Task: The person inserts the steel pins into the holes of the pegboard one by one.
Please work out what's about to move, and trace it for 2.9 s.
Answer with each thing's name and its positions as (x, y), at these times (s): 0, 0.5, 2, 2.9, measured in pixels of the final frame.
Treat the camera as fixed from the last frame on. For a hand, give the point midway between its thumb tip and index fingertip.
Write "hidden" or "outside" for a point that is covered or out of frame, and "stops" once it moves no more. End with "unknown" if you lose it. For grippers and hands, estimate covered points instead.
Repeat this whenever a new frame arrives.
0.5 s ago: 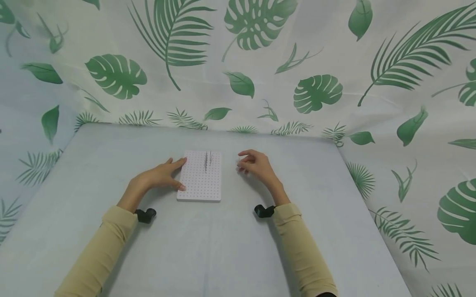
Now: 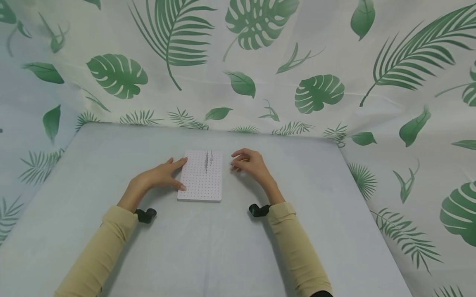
thin steel pin: (231, 164) (224, 163) (213, 163) (211, 166)
right hand: (240, 160) (234, 158) (223, 161) (221, 164)

